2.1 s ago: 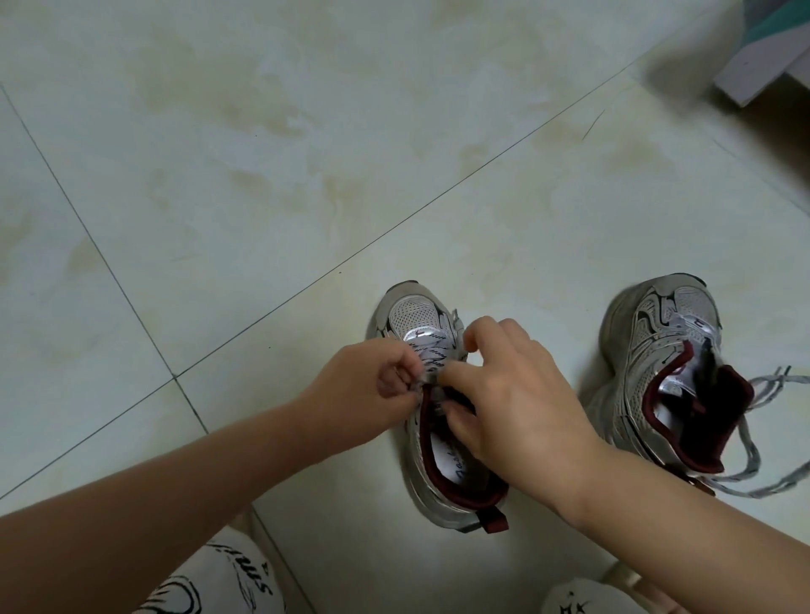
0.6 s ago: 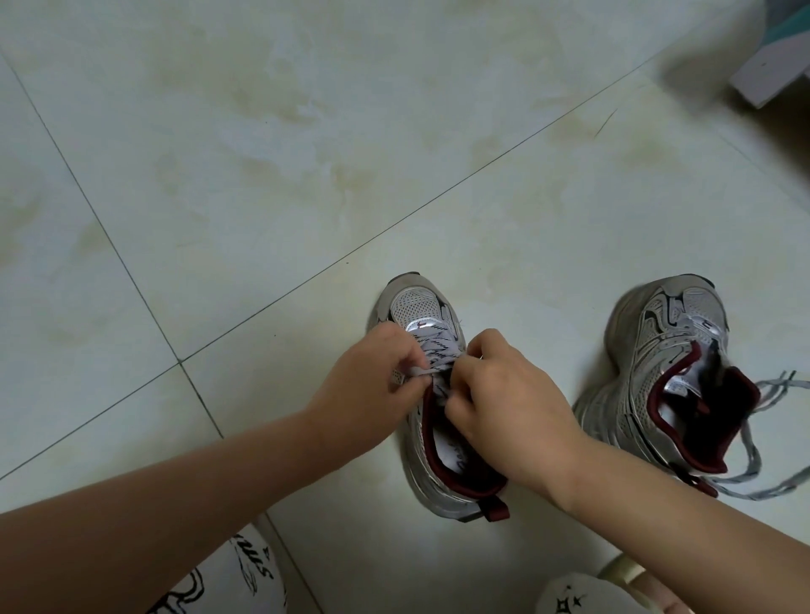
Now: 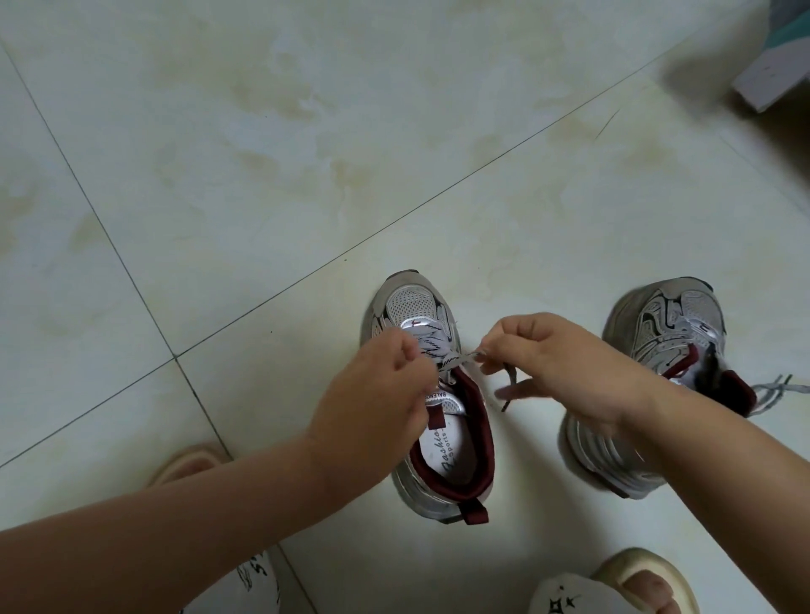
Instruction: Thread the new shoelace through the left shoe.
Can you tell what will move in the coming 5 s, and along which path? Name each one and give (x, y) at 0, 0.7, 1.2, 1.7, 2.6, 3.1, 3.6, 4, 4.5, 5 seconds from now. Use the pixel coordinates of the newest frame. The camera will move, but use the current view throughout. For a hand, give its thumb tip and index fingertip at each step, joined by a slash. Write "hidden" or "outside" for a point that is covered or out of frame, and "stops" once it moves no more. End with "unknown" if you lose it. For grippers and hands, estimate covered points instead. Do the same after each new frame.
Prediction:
grey sneaker with maroon lining: (428, 396) (435, 397) (430, 394) (437, 395) (432, 395) (433, 400) (419, 414) (415, 409) stops
grey shoelace: (445, 358) (456, 345) (429, 361) (474, 351) (452, 352) (449, 361) (429, 385) (410, 371) (404, 361) (399, 359)
left hand: (409, 396)/(414, 398) (442, 353)/(441, 349) (314, 330)/(312, 321) (509, 381)/(450, 389) (472, 393)/(467, 382) (442, 389)/(437, 400) (445, 354)/(436, 355) (386, 397)/(374, 402) (383, 375)/(360, 398) (367, 380)/(375, 376)
right hand: (476, 342)/(474, 365) (471, 304)/(445, 291) (497, 331)/(516, 353) (482, 360)/(492, 363) (463, 373)/(483, 373) (456, 385)/(470, 358) (434, 379)/(443, 399) (438, 375)/(429, 307) (417, 341)/(431, 338) (420, 405)/(417, 408)

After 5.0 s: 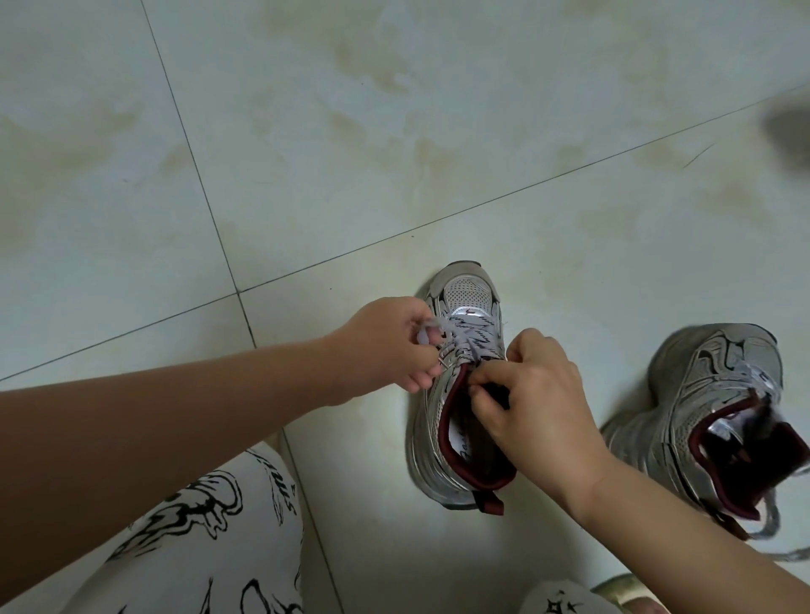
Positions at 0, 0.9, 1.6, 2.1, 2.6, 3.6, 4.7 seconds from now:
grey sneaker with maroon lining: (458, 386) (459, 386) (467, 385) (471, 383) stops
grey shoelace: (461, 338) (464, 341) (470, 350) (484, 347) stops
left hand: (426, 351)/(437, 348) (461, 375)/(451, 365) (452, 378)/(440, 362) (454, 362)/(453, 362) (476, 314)/(468, 321) (453, 318)/(455, 325) (453, 323)/(456, 325)
right hand: (471, 386)/(467, 388) (457, 383)/(455, 386) (499, 362)/(503, 378) (575, 298)/(561, 318) (490, 312)/(472, 314) (504, 325)/(498, 319) (503, 332)/(504, 332)

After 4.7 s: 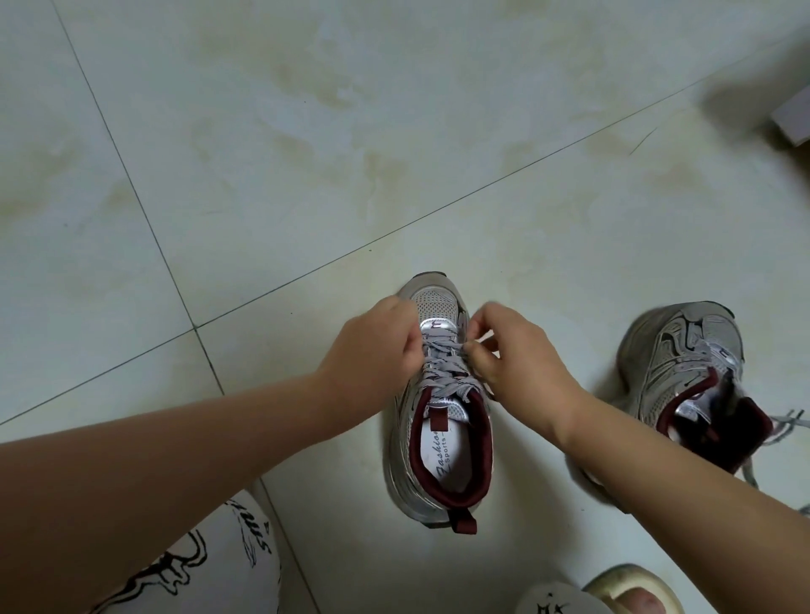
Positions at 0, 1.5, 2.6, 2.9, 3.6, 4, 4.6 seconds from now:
grey sneaker with maroon lining: (439, 399) (440, 393) (440, 393) (440, 393) (446, 387) (447, 387) (437, 380)
grey shoelace: (444, 362) (446, 361) (451, 359) (455, 356) (453, 353) (449, 343) (453, 341)
left hand: (412, 337)/(415, 338) (421, 350)/(415, 359) (453, 343)/(420, 356) (443, 346)/(426, 358) (436, 339)/(429, 342) (447, 355)/(434, 355) (434, 337)/(428, 342)
right hand: (464, 339)/(464, 340) (472, 350)/(480, 352) (442, 331)/(467, 362) (472, 338)/(481, 355) (467, 334)/(478, 337) (464, 352)/(455, 352) (458, 344)/(474, 361)

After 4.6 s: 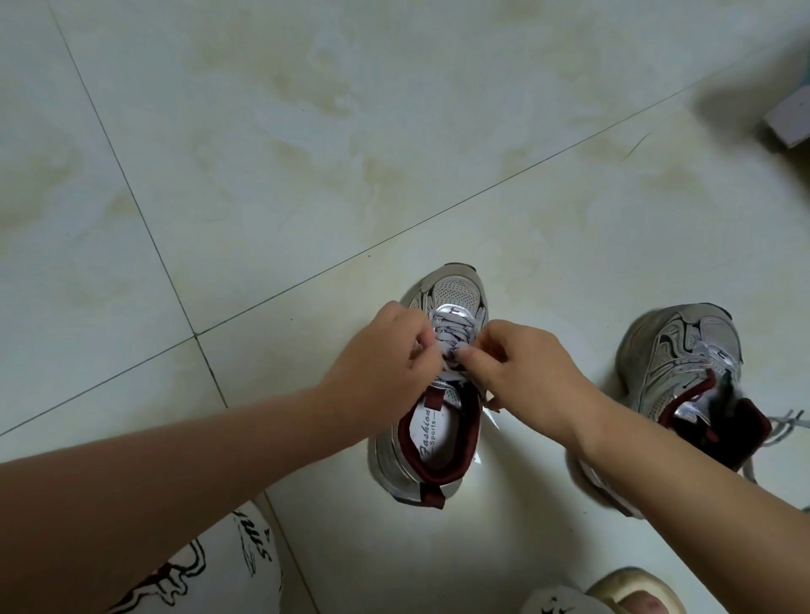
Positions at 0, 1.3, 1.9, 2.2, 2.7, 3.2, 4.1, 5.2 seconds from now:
grey sneaker with maroon lining: (437, 385) (445, 382) (455, 399) (456, 408) (457, 428) (441, 431) stops
grey shoelace: (452, 346) (455, 342) (470, 359) (473, 383) (499, 375) (467, 291) (458, 325) (458, 342)
left hand: (433, 342)/(427, 347) (433, 347)/(429, 341) (458, 399)/(481, 326) (467, 403)/(479, 341) (504, 385)/(491, 389) (455, 227)/(482, 254) (489, 283)/(454, 344) (402, 286)/(382, 307)
right hand: (457, 349)/(473, 365) (457, 344)/(480, 342) (464, 403)/(486, 427) (500, 428)/(553, 478) (498, 354)/(527, 423) (479, 302)/(464, 327) (480, 344)/(469, 303) (577, 355)/(575, 389)

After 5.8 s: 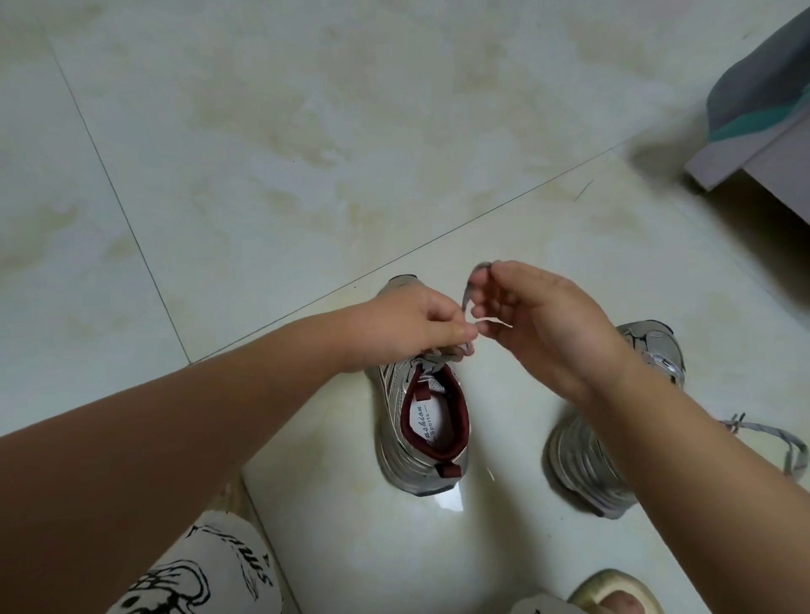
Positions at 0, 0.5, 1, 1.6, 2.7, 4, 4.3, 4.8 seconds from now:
grey shoelace: (448, 342) (432, 324) (437, 332) (430, 354) (441, 367) (432, 367) stops
left hand: (476, 329)/(469, 348) (434, 284)/(437, 297) (436, 350)/(427, 358) (420, 347)/(417, 359) (437, 367)/(439, 371) (399, 354)/(400, 361) (405, 355)/(396, 362) (404, 345)/(408, 350)
right hand: (486, 267)/(475, 278) (426, 355)/(433, 368) (437, 345)/(435, 363) (442, 349)/(446, 365) (449, 380)/(457, 357) (467, 396)/(473, 413) (478, 422)/(470, 418) (471, 384)/(475, 376)

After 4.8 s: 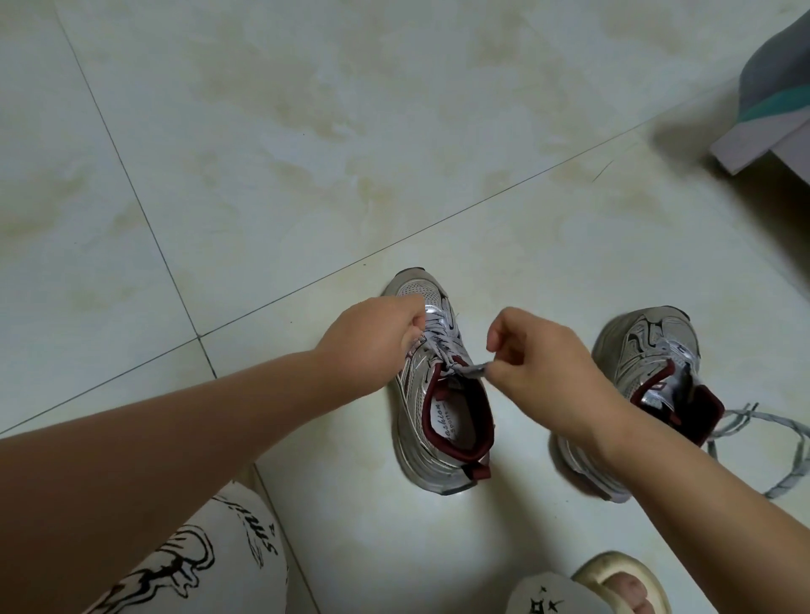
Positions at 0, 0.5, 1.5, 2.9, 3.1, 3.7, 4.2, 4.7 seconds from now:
grey shoelace: (448, 351) (451, 346) (444, 321) (445, 339) stops
left hand: (415, 323)/(419, 328) (458, 341)/(448, 346) (449, 285)/(427, 239) (447, 332)/(457, 325) (442, 332)/(448, 333) (441, 345)/(454, 331) (443, 347)/(438, 334) (430, 338)/(430, 330)
right hand: (483, 364)/(489, 355) (454, 363)/(447, 353) (444, 334)/(456, 333) (453, 348)/(468, 330) (452, 347)/(468, 340) (463, 346)/(470, 343) (451, 346)/(459, 351) (470, 358)/(482, 366)

